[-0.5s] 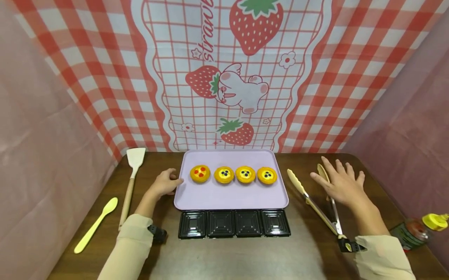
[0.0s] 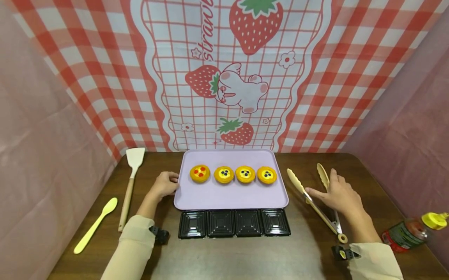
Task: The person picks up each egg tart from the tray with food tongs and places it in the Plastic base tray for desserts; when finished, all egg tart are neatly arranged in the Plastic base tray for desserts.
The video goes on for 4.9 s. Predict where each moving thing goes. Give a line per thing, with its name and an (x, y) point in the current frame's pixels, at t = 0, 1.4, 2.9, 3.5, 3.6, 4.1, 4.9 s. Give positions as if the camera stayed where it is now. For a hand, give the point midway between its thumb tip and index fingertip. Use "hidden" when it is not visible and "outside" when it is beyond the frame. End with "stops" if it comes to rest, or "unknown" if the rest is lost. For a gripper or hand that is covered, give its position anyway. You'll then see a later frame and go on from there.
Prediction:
metal food tongs with cream tips: (322, 204) (323, 186) (293, 186) (296, 189) (298, 191) (312, 211) (311, 232)
blueberry egg tart: (267, 175) (267, 175) (267, 174) (270, 175) (270, 176) (281, 193) (278, 217)
right hand: (319, 179) (316, 187) (288, 189) (293, 192) (295, 192) (311, 211) (311, 235)

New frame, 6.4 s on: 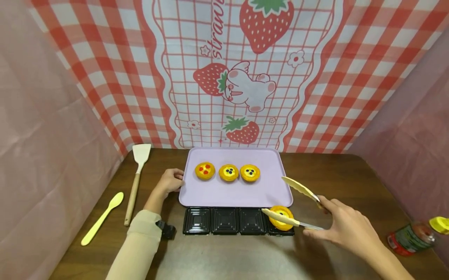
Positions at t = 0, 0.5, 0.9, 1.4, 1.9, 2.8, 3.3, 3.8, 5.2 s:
metal food tongs with cream tips: (311, 213) (291, 183) (278, 178) (274, 177) (274, 178) (288, 194) (290, 214) (284, 219) (283, 211)
blueberry egg tart: (250, 173) (250, 173) (250, 173) (250, 172) (250, 173) (257, 186) (256, 207) (252, 216) (251, 218)
right hand: (308, 215) (288, 188) (275, 180) (273, 180) (273, 181) (286, 197) (289, 217) (284, 223) (284, 213)

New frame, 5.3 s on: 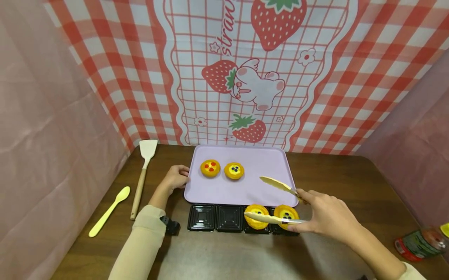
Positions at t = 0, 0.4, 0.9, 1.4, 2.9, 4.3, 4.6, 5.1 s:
metal food tongs with cream tips: (289, 207) (281, 180) (265, 172) (259, 174) (263, 175) (259, 209) stops
blueberry egg tart: (234, 171) (234, 171) (234, 171) (234, 171) (235, 169) (229, 208) (229, 213) (229, 214)
right hand: (290, 209) (280, 184) (263, 176) (258, 177) (261, 180) (260, 212) (259, 215) (258, 217)

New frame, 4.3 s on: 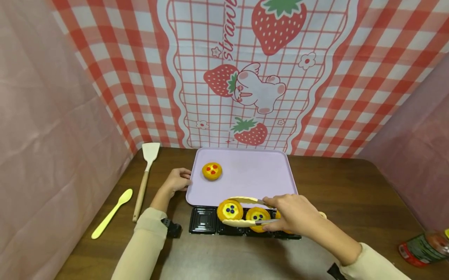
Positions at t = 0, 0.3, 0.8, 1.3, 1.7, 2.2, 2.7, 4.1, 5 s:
metal food tongs with cream tips: (260, 212) (259, 215) (259, 215) (260, 212) (263, 202) (255, 175) (240, 169) (240, 173) (236, 192)
strawberry egg tart: (212, 171) (212, 171) (212, 171) (212, 171) (212, 171) (212, 171) (212, 171) (217, 169) (205, 189)
right hand: (261, 215) (260, 218) (260, 220) (260, 214) (263, 205) (254, 181) (238, 172) (239, 177) (236, 194)

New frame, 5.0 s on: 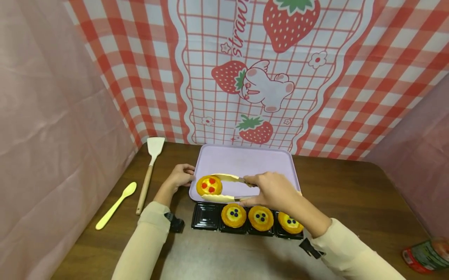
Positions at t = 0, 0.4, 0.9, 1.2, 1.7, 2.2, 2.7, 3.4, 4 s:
metal food tongs with cream tips: (240, 190) (239, 199) (236, 209) (235, 209) (233, 211) (241, 205) (300, 190) (336, 195) (334, 198)
strawberry egg tart: (209, 186) (207, 198) (208, 211) stops
right hand: (240, 192) (240, 202) (237, 211) (236, 213) (235, 215) (243, 207) (298, 193) (332, 193) (329, 195)

